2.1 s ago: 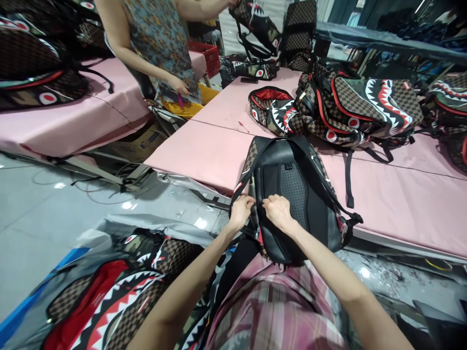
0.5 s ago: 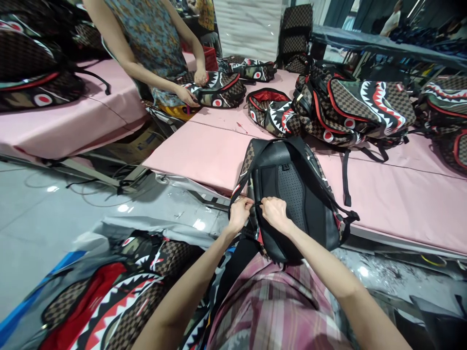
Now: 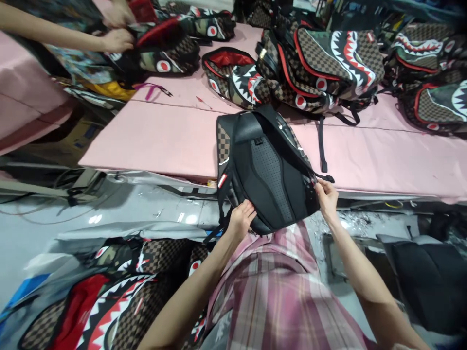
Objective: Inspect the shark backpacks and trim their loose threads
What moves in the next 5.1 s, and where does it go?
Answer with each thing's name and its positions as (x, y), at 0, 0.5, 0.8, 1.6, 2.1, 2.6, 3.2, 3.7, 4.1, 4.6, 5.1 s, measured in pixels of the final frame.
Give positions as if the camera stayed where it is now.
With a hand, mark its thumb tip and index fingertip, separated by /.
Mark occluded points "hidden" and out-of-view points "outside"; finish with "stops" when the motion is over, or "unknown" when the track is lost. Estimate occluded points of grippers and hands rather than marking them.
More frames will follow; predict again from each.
shark backpack with black padded back: (269, 172) (268, 177) (274, 173) (270, 176) (259, 176) (264, 170) (264, 171) (267, 171) (268, 171) (271, 172) (274, 175)
small thread snips: (318, 181) (345, 189) hidden hidden (326, 219) (326, 218) (323, 217) (328, 211) (327, 209) (316, 194) (318, 190)
left hand: (250, 205)/(255, 203) (270, 203)/(269, 217) (260, 183)/(268, 189) (272, 204)/(254, 215) (268, 216)/(258, 224) (310, 207)/(308, 206) (317, 207)/(312, 208) (323, 200)/(315, 199) (319, 192)/(313, 190) (314, 184)/(309, 186) (314, 184)/(310, 186)
right hand: (314, 185)/(314, 181) (336, 191)/(333, 189) (328, 209)/(318, 206) (317, 216)/(310, 215) (323, 220)/(323, 215) (322, 216)/(320, 214) (319, 215)/(316, 213) (325, 210)/(322, 207) (324, 208)/(322, 203) (319, 198)/(317, 196) (321, 191)/(317, 192)

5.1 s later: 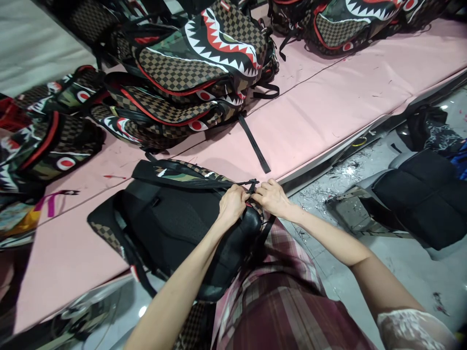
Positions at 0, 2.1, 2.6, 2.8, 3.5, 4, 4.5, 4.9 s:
shark backpack with black padded back: (182, 226) (171, 232) (199, 216) (208, 205) (206, 204) (206, 210) (207, 236) (203, 238)
small thread snips: (253, 197) (236, 197) (270, 185) (271, 184) (277, 182) (276, 185) (228, 190) (181, 196)
left hand: (246, 194)/(245, 198) (202, 291)/(206, 314) (163, 276)/(167, 294) (166, 257)/(178, 260) (165, 260)/(174, 275) (163, 267)/(179, 251) (190, 289)/(185, 305) (143, 188)/(153, 179)
right hand: (255, 198)/(255, 200) (240, 202)/(238, 198) (254, 187)/(262, 194) unknown

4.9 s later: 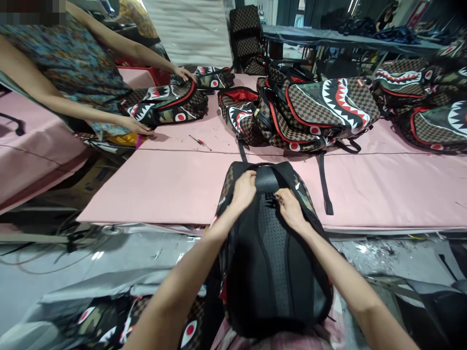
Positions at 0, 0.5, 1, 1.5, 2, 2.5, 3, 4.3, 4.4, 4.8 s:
shark backpack with black padded back: (274, 248) (275, 242) (273, 238) (274, 240) (277, 241) (279, 251) (281, 249) (281, 255) (281, 259) (289, 251)
small thread snips: (271, 199) (277, 189) (286, 188) (295, 187) (292, 222) (297, 239) (297, 232) hidden hidden hidden
left hand: (253, 178)/(257, 174) (255, 198)/(257, 197) (253, 198)/(260, 195) (263, 191)/(262, 194) unknown
right hand: (280, 198)/(274, 197) (271, 193)/(272, 184) (267, 193)/(267, 191) (287, 190)/(293, 190) (285, 215)/(293, 218) (296, 229)/(294, 230) (296, 221)/(293, 220) (290, 201)/(289, 198) (293, 208)/(292, 204) (329, 260)/(322, 252)

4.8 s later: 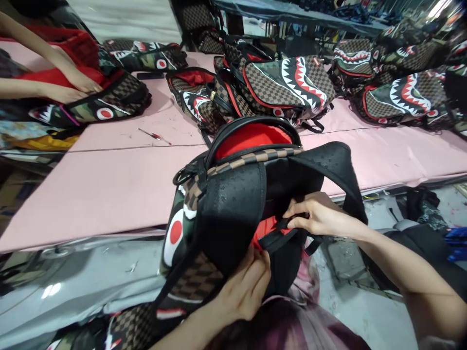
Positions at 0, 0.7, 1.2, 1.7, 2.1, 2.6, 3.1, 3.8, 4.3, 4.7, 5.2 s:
shark backpack with black padded back: (252, 224) (249, 240) (250, 240) (251, 248) (253, 250) (254, 248) (260, 229) (251, 214) (259, 211) (257, 208) (263, 206)
small thread snips: hidden hidden hidden hidden hidden hidden hidden (272, 218) (294, 184) (296, 176) (291, 177)
left hand: (264, 270)/(270, 258) (261, 269)/(270, 266) (259, 268)/(267, 265) (253, 229)/(250, 236) (250, 226)/(249, 234) (247, 228)/(248, 234) (259, 235)/(256, 248) (248, 197)/(253, 188) (235, 207)/(239, 200) (284, 173)/(280, 172) (281, 169)/(277, 172)
right hand: (288, 224)/(283, 219) (276, 235)/(273, 229) (278, 233)/(274, 228) (272, 217)/(272, 212) (274, 223)/(275, 220) (266, 227)/(269, 226) (290, 189)/(284, 184) (274, 218)/(272, 202) (285, 188)/(289, 179) (296, 177)/(296, 174) (293, 177)/(291, 176)

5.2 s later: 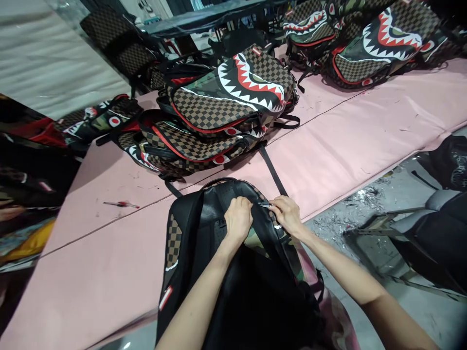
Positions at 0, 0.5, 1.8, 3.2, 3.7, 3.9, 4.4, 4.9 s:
shark backpack with black padded back: (237, 267) (239, 268) (235, 285) (236, 287) (236, 308) outside outside outside
small thread snips: (267, 206) (261, 203) (324, 224) (297, 235) (296, 241) hidden hidden hidden
left hand: (250, 203)/(249, 206) (249, 201)/(249, 205) (165, 323)/(169, 315) (176, 329)/(181, 305) (168, 338)/(157, 322) outside outside outside
right hand: (269, 207)/(267, 204) (263, 205)/(261, 203) (313, 225)/(312, 225) (286, 238)/(289, 236) (285, 246)/(288, 243) (276, 260)/(277, 257) (209, 343)/outside outside

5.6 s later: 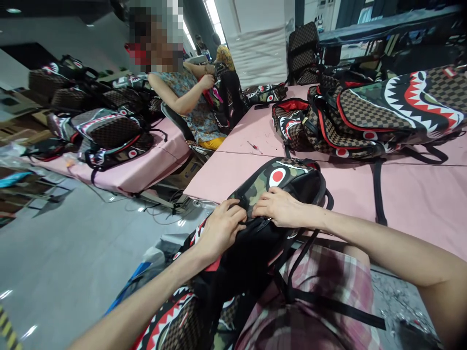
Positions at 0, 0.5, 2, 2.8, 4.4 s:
shark backpack with black padded back: (252, 233) (253, 242) (246, 247) (243, 247) hidden
left hand: (243, 221)/(246, 222) (244, 231)/(254, 237) (250, 238)/(253, 249) (247, 237)/(251, 249) unknown
right hand: (268, 213)/(257, 217) (281, 217)/(261, 218) (267, 231)/(270, 232) (270, 231)/(268, 229) (294, 161)/(293, 167)

